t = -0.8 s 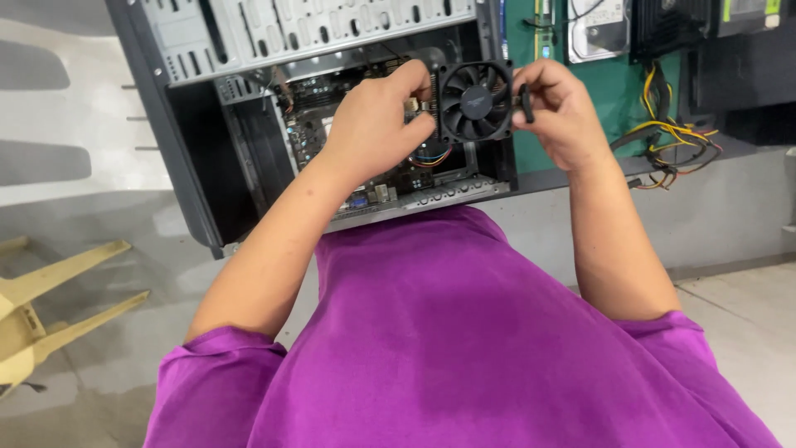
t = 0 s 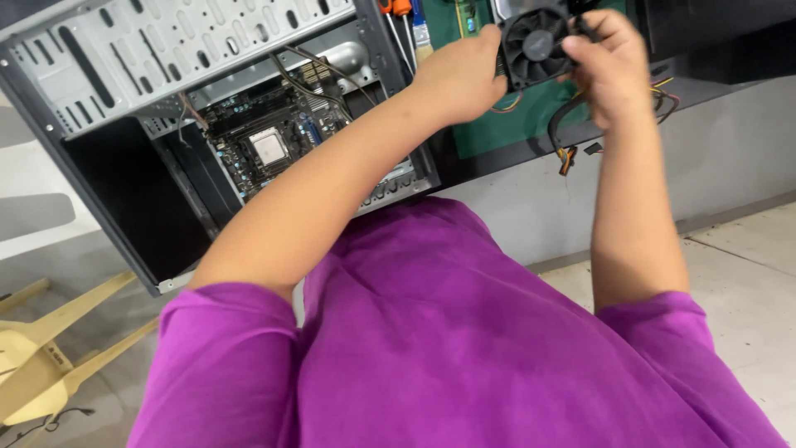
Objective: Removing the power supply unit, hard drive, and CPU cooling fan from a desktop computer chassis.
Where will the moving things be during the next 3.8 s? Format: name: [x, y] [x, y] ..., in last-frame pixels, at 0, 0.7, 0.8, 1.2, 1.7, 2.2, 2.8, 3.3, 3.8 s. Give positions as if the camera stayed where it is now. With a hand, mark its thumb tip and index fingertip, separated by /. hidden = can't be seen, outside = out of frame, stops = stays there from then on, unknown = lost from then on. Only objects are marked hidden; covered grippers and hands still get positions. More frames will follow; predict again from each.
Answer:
black CPU cooling fan with heatsink: [537, 46] [523, 66] [523, 69] stops
left hand: [496, 76]/[486, 62] [492, 93]/[496, 71] [494, 93]/[496, 77] [502, 83]/[498, 69] [475, 27]/[487, 11] [230, 156]/[212, 157] [253, 165]/[210, 166] [236, 166]/[195, 156] [245, 168]/[192, 152]
right hand: [563, 44]/[576, 29] [545, 70]/[553, 48] [546, 72]/[554, 48] [546, 75]/[559, 48] [555, 49]/[572, 15] [421, 88]/[406, 74] [322, 151]/[324, 144] outside [429, 65]/[421, 49]

